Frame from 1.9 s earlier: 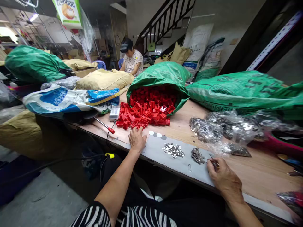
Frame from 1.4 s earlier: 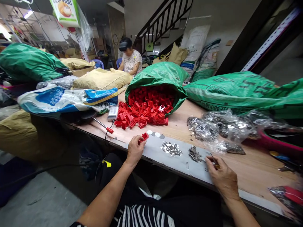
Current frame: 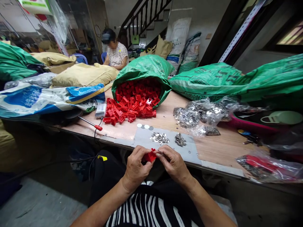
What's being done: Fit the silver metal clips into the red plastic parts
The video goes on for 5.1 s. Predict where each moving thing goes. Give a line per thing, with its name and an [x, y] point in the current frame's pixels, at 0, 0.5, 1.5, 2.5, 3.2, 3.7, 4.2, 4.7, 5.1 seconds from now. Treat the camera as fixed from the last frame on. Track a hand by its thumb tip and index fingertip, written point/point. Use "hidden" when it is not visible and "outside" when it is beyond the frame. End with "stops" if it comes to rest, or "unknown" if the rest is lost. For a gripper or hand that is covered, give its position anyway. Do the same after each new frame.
red plastic part: [150, 156] [151, 157] [153, 166] [145, 158] [144, 152] [146, 153] [148, 154] [148, 152] [150, 155]
small yellow-handled tool: [161, 154] [166, 152] [163, 161] [156, 138] [162, 141] [159, 148] [160, 149] [161, 149] [161, 152]
left hand: [151, 158]/[153, 153] [151, 159]/[154, 153] [157, 174]/[154, 162] [149, 162]/[147, 156] [147, 155]/[145, 149] [149, 155]/[148, 150] [150, 156]/[151, 152] [152, 156]/[150, 150] [154, 159]/[153, 152]
right hand: [157, 154]/[154, 156] [158, 153]/[160, 153] [161, 167]/[160, 162] [154, 140]/[154, 139] [157, 142]/[157, 142] [151, 147]/[153, 150] [151, 148]/[155, 152] [155, 149]/[158, 152] [155, 154]/[159, 155]

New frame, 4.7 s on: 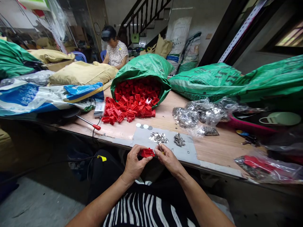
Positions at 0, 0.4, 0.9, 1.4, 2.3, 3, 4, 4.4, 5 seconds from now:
red plastic part: [147, 153] [149, 155] [146, 146] [147, 147] [145, 148] [146, 154] [138, 161] hidden hidden
small yellow-handled tool: [160, 149] [160, 152] [160, 150] [157, 152] [157, 150] [156, 153] [172, 150] [185, 145] [183, 145]
left hand: [151, 156]/[149, 150] [153, 159]/[152, 152] [148, 150]/[151, 142] [149, 152]/[152, 145] [151, 153]/[149, 146] [143, 148]/[146, 150] [145, 165]/[142, 157] [145, 160]/[144, 158] [140, 148]/[139, 147]
right hand: [154, 149]/[157, 152] [154, 154]/[158, 155] [158, 151]/[155, 148] [157, 153]/[153, 151] [157, 151]/[154, 150] [153, 156]/[147, 149] [169, 149]/[167, 146] [181, 144]/[184, 140] [179, 144]/[176, 142]

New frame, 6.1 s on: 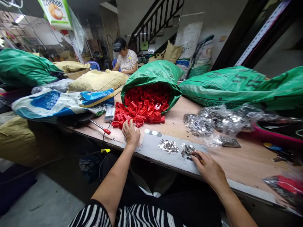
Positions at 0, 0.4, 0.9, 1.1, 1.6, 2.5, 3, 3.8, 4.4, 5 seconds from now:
red plastic part: hidden hidden hidden hidden hidden hidden [137, 144] [159, 176] [157, 169] [159, 173]
small yellow-handled tool: [197, 156] [199, 157] [199, 158] [199, 158] [199, 158] [200, 158] [198, 162] [197, 165] [186, 169] [171, 174]
bunch of red plastic parts: [124, 120] [123, 119] [130, 125] [133, 128] [129, 130] [132, 133] stops
left hand: [139, 128]/[132, 120] [136, 116]/[126, 110] [139, 121]/[134, 120] [141, 126]/[136, 122] [131, 124]/[124, 121] [142, 145]/[141, 139] [136, 145]/[141, 143] [163, 169]/[161, 164] [161, 174]/[159, 166] [162, 175]/[162, 169]
right hand: [193, 155]/[192, 153] [194, 156]/[194, 156] [195, 156]/[195, 156] [195, 156]/[195, 156] [195, 156]/[195, 156] [196, 157]/[194, 156] [193, 161]/[191, 161] [193, 164]/[192, 164] [179, 167]/[179, 169] [166, 172]/[166, 175]

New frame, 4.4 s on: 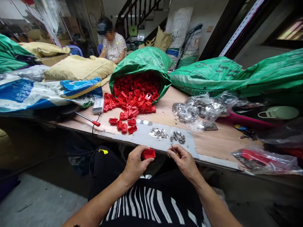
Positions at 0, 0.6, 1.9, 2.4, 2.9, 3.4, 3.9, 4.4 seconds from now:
red plastic part: [149, 154] [150, 157] [154, 164] [154, 165] [148, 155] [145, 151] [146, 150] [149, 148]
small yellow-handled tool: [175, 151] [161, 156] [166, 160] [166, 163] [169, 149] [169, 136] [172, 135] [162, 148]
left hand: [152, 158]/[151, 151] [154, 158]/[154, 154] [158, 165]/[159, 159] [162, 172]/[157, 162] [152, 160]/[148, 152] [148, 156]/[146, 144] [149, 152]/[145, 141] [151, 149]/[148, 138]
right hand: [168, 150]/[169, 152] [157, 156]/[156, 158] [158, 159]/[163, 160] [160, 164]/[163, 162] [161, 148]/[160, 146] [166, 137]/[168, 137] [171, 136]/[168, 135] [157, 150]/[155, 150]

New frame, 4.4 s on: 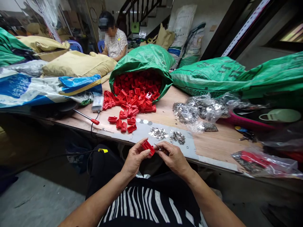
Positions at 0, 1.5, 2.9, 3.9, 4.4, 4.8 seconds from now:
red plastic part: [148, 148] [141, 141] [140, 140] [142, 147] hidden hidden
red plastic part: [132, 129] [132, 129] [132, 129] [132, 129] [131, 129] [134, 137]
small yellow-handled tool: [161, 149] [155, 145] [150, 142] [150, 145] [143, 139] [139, 134]
left hand: [150, 150]/[148, 138] [145, 145]/[145, 136] [145, 144]/[144, 138] [140, 142]/[141, 144] [144, 159]/[142, 151] [133, 144]/[141, 149]
right hand: [157, 150]/[155, 150] [154, 147]/[150, 143] [153, 142]/[149, 143] [149, 142]/[144, 146] [135, 131]/[131, 125] [137, 133]/[135, 132]

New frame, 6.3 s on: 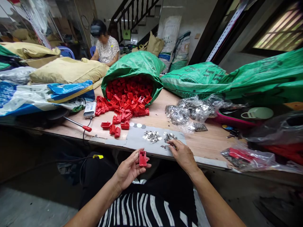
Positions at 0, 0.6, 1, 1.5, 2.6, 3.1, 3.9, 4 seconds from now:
red plastic part: [143, 158] [141, 154] [142, 159] [141, 157] [141, 160] [142, 160] [145, 166] [145, 166]
small yellow-handled tool: [171, 145] [168, 145] [169, 145] [164, 149] [152, 157] [155, 154] [155, 160] [155, 160]
left hand: [139, 153]/[143, 149] [139, 153]/[140, 148] [142, 159]/[140, 150] [142, 160]/[136, 151] [141, 163]/[144, 154] [142, 163]/[144, 154] [147, 169]/[148, 160] [147, 169]/[147, 161]
right hand: [169, 145]/[167, 144] [167, 143]/[165, 144] [167, 146]/[166, 146] [159, 149]/[160, 150] [150, 157]/[146, 157] [152, 155]/[152, 154] [150, 164]/[152, 161] [150, 164]/[152, 161]

